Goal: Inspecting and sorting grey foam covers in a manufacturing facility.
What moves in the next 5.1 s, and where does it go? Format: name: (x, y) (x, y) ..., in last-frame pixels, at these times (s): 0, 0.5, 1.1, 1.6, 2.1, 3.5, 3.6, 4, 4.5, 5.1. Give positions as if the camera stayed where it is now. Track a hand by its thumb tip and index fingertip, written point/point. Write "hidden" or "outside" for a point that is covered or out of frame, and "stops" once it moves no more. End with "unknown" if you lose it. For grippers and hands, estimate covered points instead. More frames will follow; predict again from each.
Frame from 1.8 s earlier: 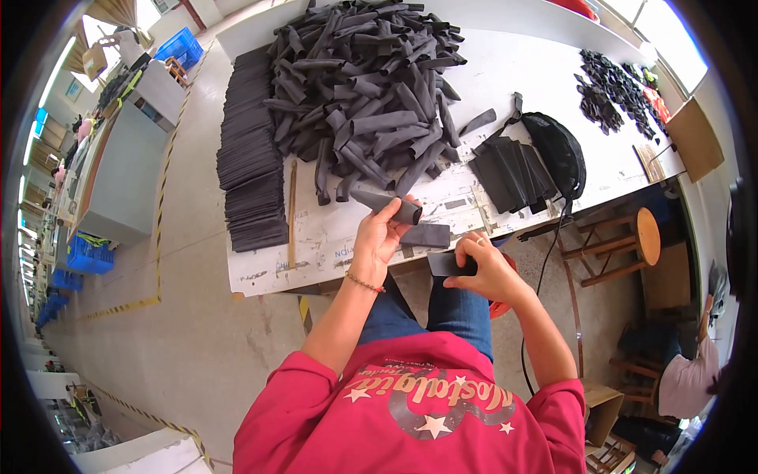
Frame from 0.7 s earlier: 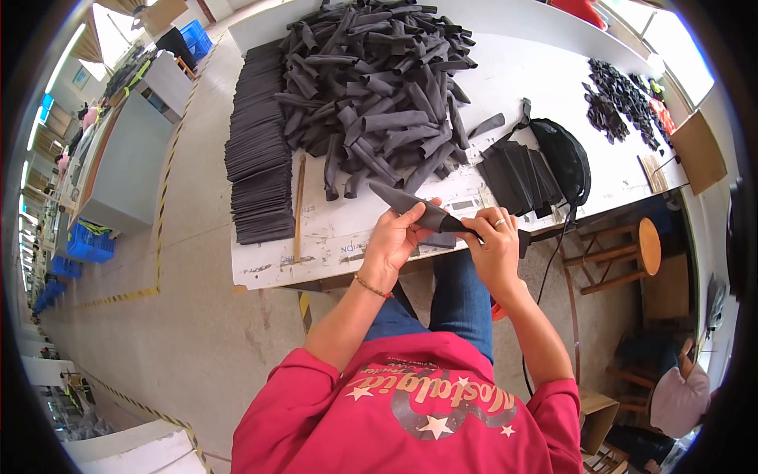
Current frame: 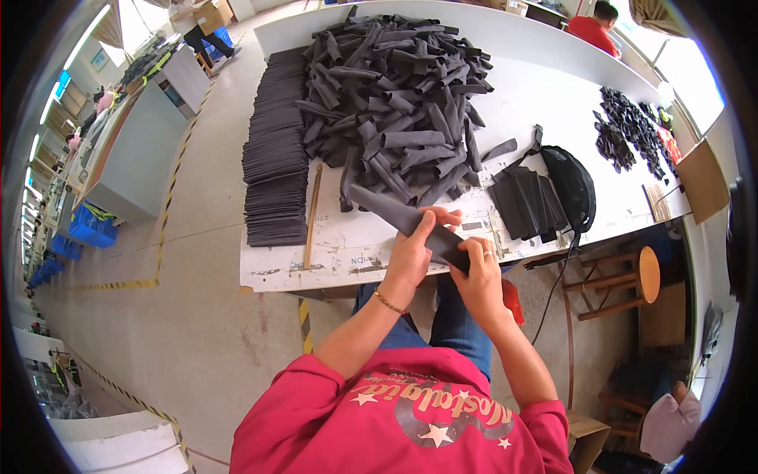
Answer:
grey fabric sleeve: (409, 222) (408, 223) (414, 224) (412, 223) (412, 219) (424, 248) (432, 251) (442, 251) stops
grey fabric sleeve: (443, 185) (443, 185) (443, 185) (443, 185) (443, 185) (443, 185) (443, 185) (450, 178) (423, 181) (413, 188)
flat black foam insert: hidden hidden hidden hidden hidden hidden hidden (503, 199) (493, 207) (495, 212)
left hand: (432, 214)/(447, 214) (442, 223)/(459, 218) (425, 208)/(441, 201) (428, 210)/(444, 202) (418, 204)/(437, 192) (402, 225)/(401, 222) (406, 217)/(403, 212) (437, 196)/(432, 191) (413, 188)/(414, 189) (411, 208)/(416, 198)
right hand: (455, 262)/(464, 243) (451, 260)/(456, 248) (459, 252)/(462, 246) (459, 249)/(461, 243) (460, 229)/(458, 232) (453, 248)/(458, 247) (454, 252)/(465, 248) (501, 214)/(511, 211) (493, 230)/(494, 226) (498, 226)/(501, 221)

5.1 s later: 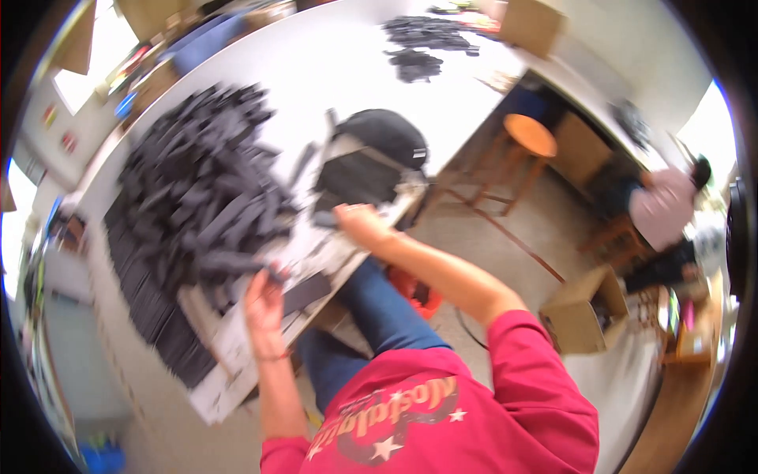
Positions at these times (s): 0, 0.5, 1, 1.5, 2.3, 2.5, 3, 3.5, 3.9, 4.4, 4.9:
grey fabric sleeve: (243, 263) (253, 270) (265, 273) (271, 273) (248, 294) (252, 295) (247, 300) stops
flat black foam insert: (333, 217) (331, 259) (324, 240) (320, 258) (307, 286) hidden hidden hidden hidden hidden hidden
left hand: (260, 275)/(259, 263) (268, 264)/(267, 256) (278, 266)/(280, 252) (283, 267)/(286, 254) (275, 269)/(284, 258) (276, 273)/(283, 265) (275, 277)/(283, 270) (263, 276)/(272, 268) (233, 282)/(243, 266) (252, 281)/(262, 262) (255, 280)/(265, 263)
right hand: (345, 225)/(344, 220) (336, 271)/(329, 247) (332, 249)/(323, 239) (330, 261)/(317, 256) (310, 293)/(302, 274) (315, 296)/(308, 283) (312, 294)/(309, 288) (313, 297)/(307, 284) (316, 290)/(311, 284) (306, 286)/(303, 284) (306, 285)/(303, 283)

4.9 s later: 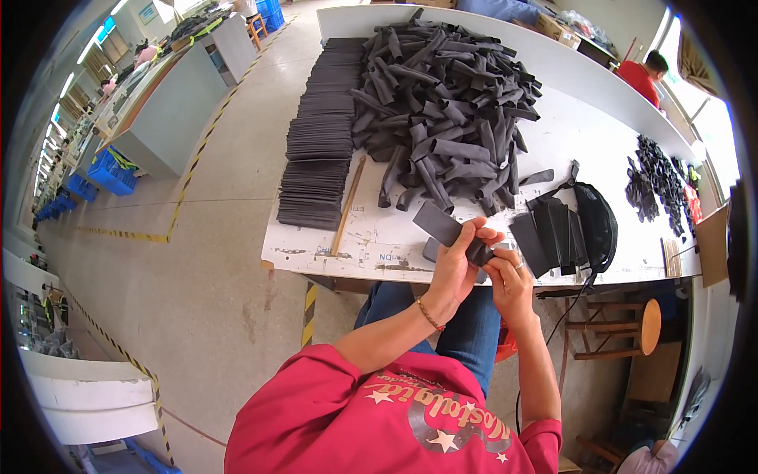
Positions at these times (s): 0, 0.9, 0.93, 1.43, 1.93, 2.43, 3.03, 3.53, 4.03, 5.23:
grey fabric sleeve: (450, 231) (453, 232) (454, 231) (453, 225) (456, 238) (458, 252) (458, 260) (463, 267) stops
grey fabric sleeve: (537, 178) (537, 178) (537, 178) (537, 178) (537, 178) (537, 178) (537, 178) (532, 186) (521, 193) (460, 213)
flat black foam insert: hidden (530, 243) (530, 243) (530, 243) (530, 243) (530, 243) (530, 243) (530, 243) hidden (507, 249)
left hand: (466, 223)/(482, 220) (460, 218)/(481, 215) (462, 219)/(483, 214) (450, 223)/(455, 221) (442, 212)/(453, 212) (432, 223)/(436, 222) (440, 251)/(439, 238) (477, 236)/(479, 232) (515, 213)/(515, 211) (466, 216)/(469, 214)
right hand: (488, 266)/(491, 263) (502, 245)/(499, 246) (498, 247)/(495, 249) (493, 263)/(498, 251) (487, 251)/(484, 254) (493, 252)/(490, 259) (487, 261)/(493, 265) (545, 198)/(546, 183) (525, 205)/(529, 210) (500, 273)/(512, 252)

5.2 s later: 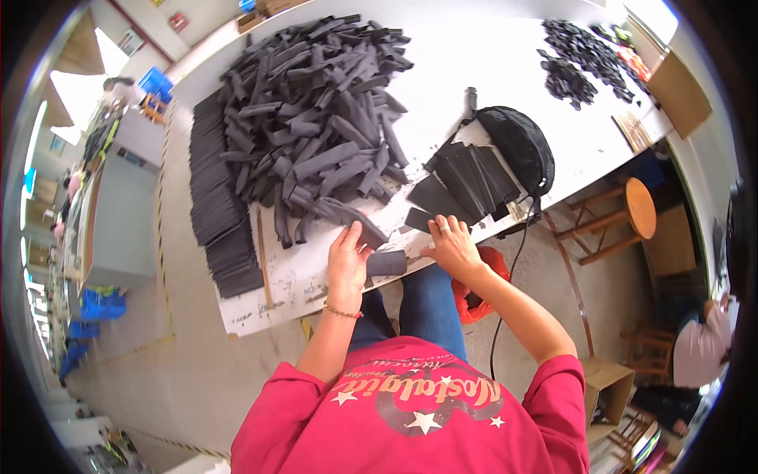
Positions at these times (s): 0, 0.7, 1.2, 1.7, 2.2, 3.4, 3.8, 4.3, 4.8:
grey fabric sleeve: (353, 220) (350, 238) (333, 242) (320, 254) (311, 256) (325, 245) (314, 248) (316, 248) (327, 272)
flat black foam insert: (426, 223) (429, 228) (396, 248) (383, 246) (374, 266) hidden hidden hidden hidden
left hand: (357, 223)/(364, 215) (350, 228)/(361, 226) (335, 232)/(345, 227) (340, 241)/(346, 234) (347, 238)/(366, 233) (330, 219)/(348, 210) (337, 230)/(356, 221) (308, 217)/(327, 206) (372, 258)/(384, 267)
right hand: (430, 249)/(433, 223) (431, 243)/(438, 224) (401, 257)/(394, 243) (382, 259)/(373, 239) (373, 273)/(371, 255) (398, 267)/(395, 253) (380, 261)/(377, 256) (390, 270)/(388, 256) (360, 245)/(359, 234)

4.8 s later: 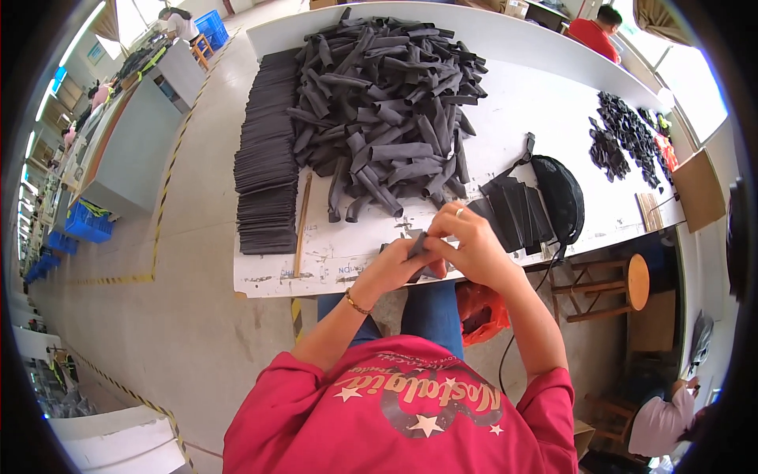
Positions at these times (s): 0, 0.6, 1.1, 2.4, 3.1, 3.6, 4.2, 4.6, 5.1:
grey fabric sleeve: (417, 249) (409, 269) (400, 269) (352, 227) (349, 230) (345, 230) (331, 216) (370, 231) (414, 260)
left hand: (437, 251)/(443, 263) (431, 269)/(437, 279) (420, 265)/(429, 275) (370, 212)/(390, 209) (366, 214)/(387, 208) (362, 215)/(384, 210) (325, 200)/(347, 189) (346, 204)/(356, 201) (345, 201)/(350, 201)
right hand: (439, 235)/(442, 225) (456, 253)/(465, 244) (466, 235)/(483, 225) (414, 257)/(414, 250) (411, 252)/(410, 248) (410, 254)/(409, 248) (434, 231)/(431, 232) (409, 236)/(416, 237) (441, 256)/(446, 256)

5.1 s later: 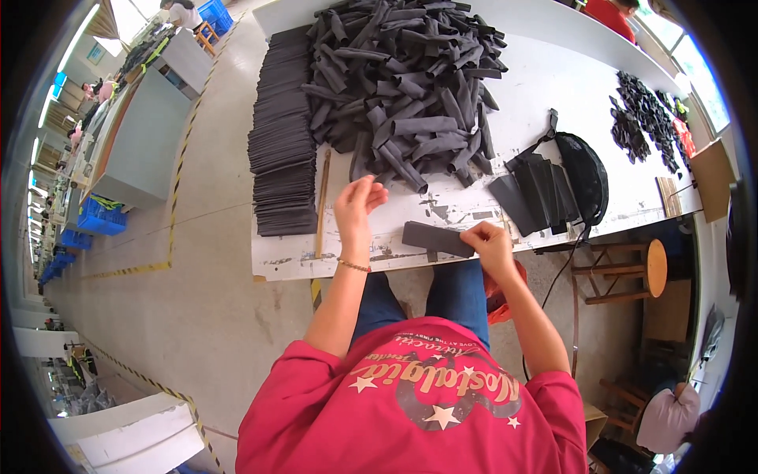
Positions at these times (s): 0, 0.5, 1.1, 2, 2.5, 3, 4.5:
grey fabric sleeve: (403, 167) (400, 168) (421, 195) (416, 191) (425, 198) (414, 197) (414, 196)
flat black foam insert: (513, 204) (505, 195) (502, 200) (478, 231) (491, 227) (455, 230) hidden
left hand: (361, 179)/(367, 178) (394, 174)/(391, 173) (419, 194)/(416, 191) (418, 186)/(423, 185) (429, 194)/(429, 188) (431, 189)/(447, 186) (423, 185)/(440, 177)
right hand: (463, 233)/(468, 233) (503, 207)/(507, 198) (501, 213)/(508, 203) (469, 245)/(471, 222) (474, 232)/(473, 211) (452, 242)/(458, 218) (456, 225)/(459, 221)

